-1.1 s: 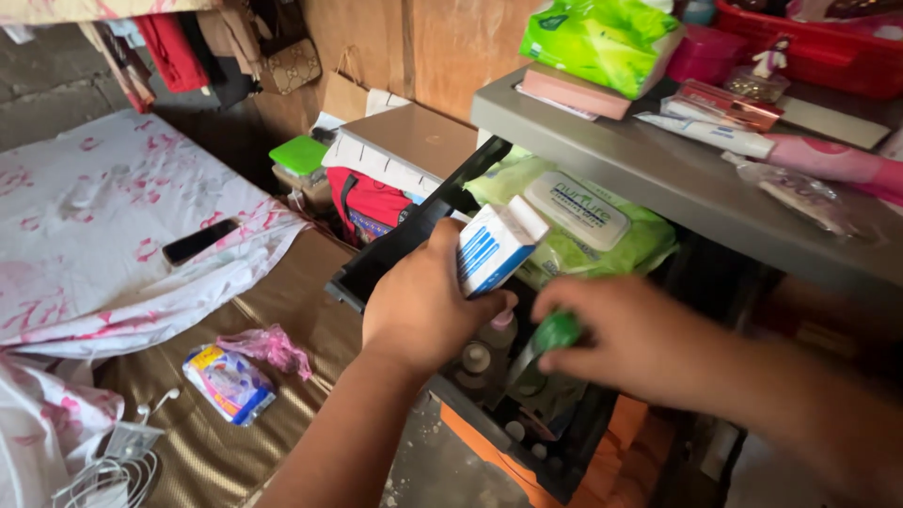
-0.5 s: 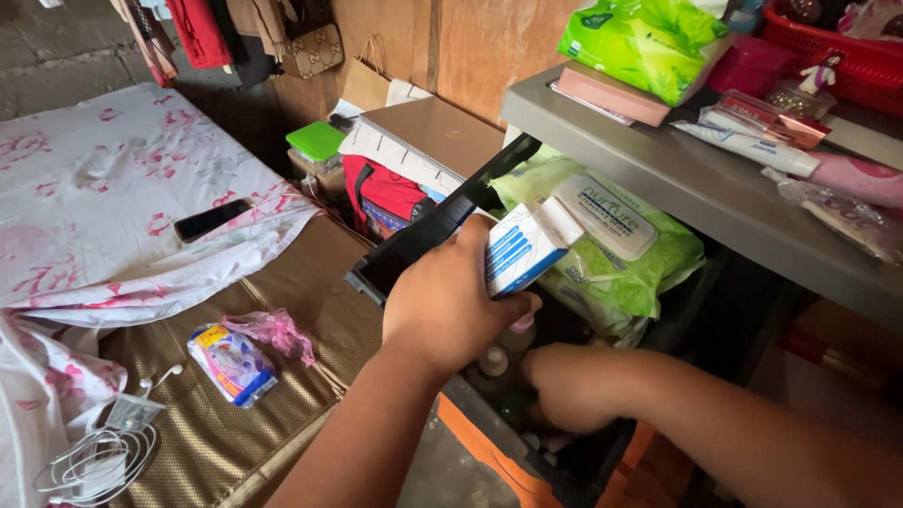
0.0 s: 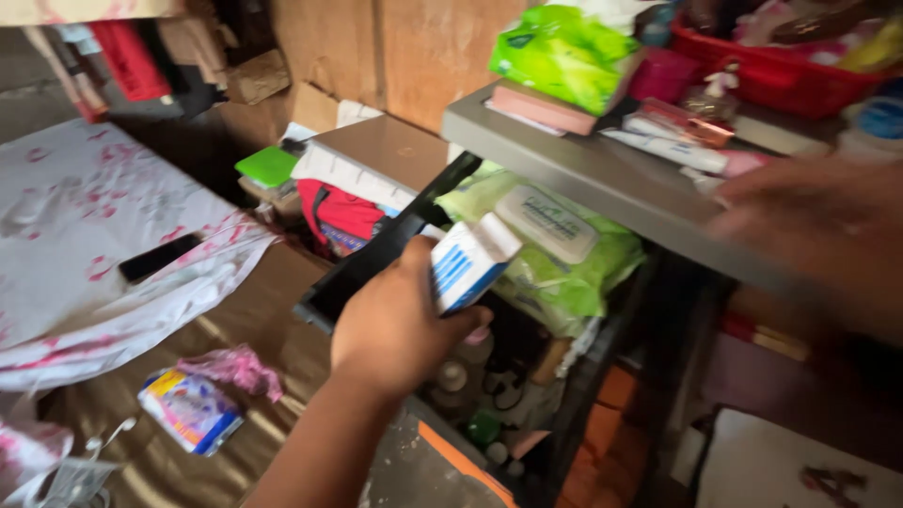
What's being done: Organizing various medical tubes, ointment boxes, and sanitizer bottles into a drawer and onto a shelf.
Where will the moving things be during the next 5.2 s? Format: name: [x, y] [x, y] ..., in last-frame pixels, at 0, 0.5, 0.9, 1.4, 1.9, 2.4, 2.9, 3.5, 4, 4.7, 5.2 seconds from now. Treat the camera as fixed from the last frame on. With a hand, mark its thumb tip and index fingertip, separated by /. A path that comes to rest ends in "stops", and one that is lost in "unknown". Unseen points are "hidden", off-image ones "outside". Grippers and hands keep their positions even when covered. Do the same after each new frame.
white and blue ointment box: [470, 264] [496, 257] [483, 273] [476, 268] [484, 255] [493, 262] [482, 280] [525, 224] [619, 239] [500, 241] [422, 272]
clear bottle with translucent cap: hidden outside outside outside outside [538, 355] [515, 410] stops
left hand: [483, 321]/[434, 248] [495, 313]/[435, 263] [483, 322]/[450, 256] [472, 310]/[445, 252] [487, 297]/[426, 247] [487, 306]/[429, 254] [489, 316]/[431, 275] [509, 262]/[452, 204] [531, 318]/[472, 257] [510, 326]/[441, 312] [423, 326]/[396, 306]
right hand: [739, 334]/[717, 322] outside outside outside [901, 264]/[878, 183] [554, 360]/[521, 337] [526, 395]/[513, 369] [523, 245]/[506, 181] [584, 202]/[610, 138] [510, 208]/[527, 180] [433, 251]/[440, 257]

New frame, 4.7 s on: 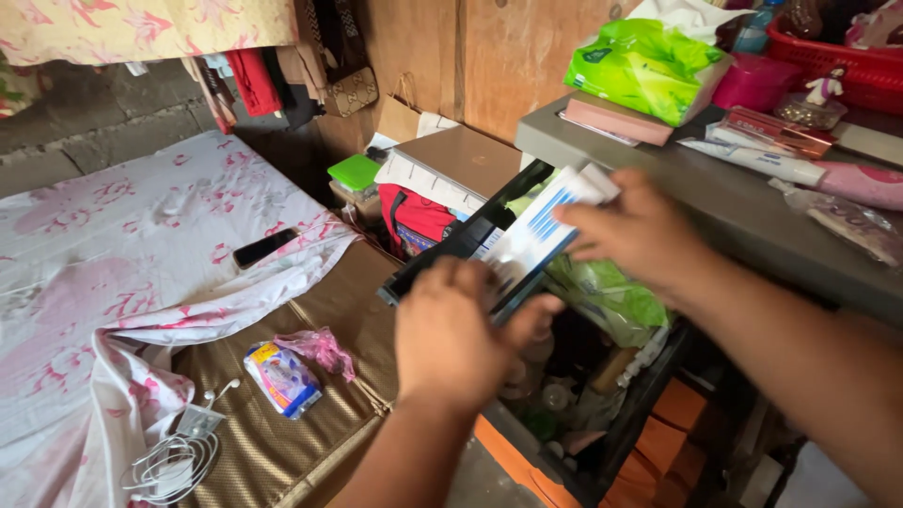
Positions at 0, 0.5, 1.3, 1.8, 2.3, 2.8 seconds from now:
white and blue ointment box: [543, 234] [476, 263] stops
black plastic drawer: [553, 353] [553, 353] [533, 333] [542, 318] [563, 292] [563, 286]
left hand: [554, 319]/[492, 302] [476, 315]/[452, 296] [542, 468]/[418, 335] [579, 433]/[441, 294] [602, 380]/[482, 251] [592, 358]/[484, 247]
right hand: [564, 211]/[584, 187] [491, 250]/[497, 256] [635, 307]/[632, 309] [658, 353]/[646, 351] [655, 400]/[652, 366] [665, 260]/[650, 254]

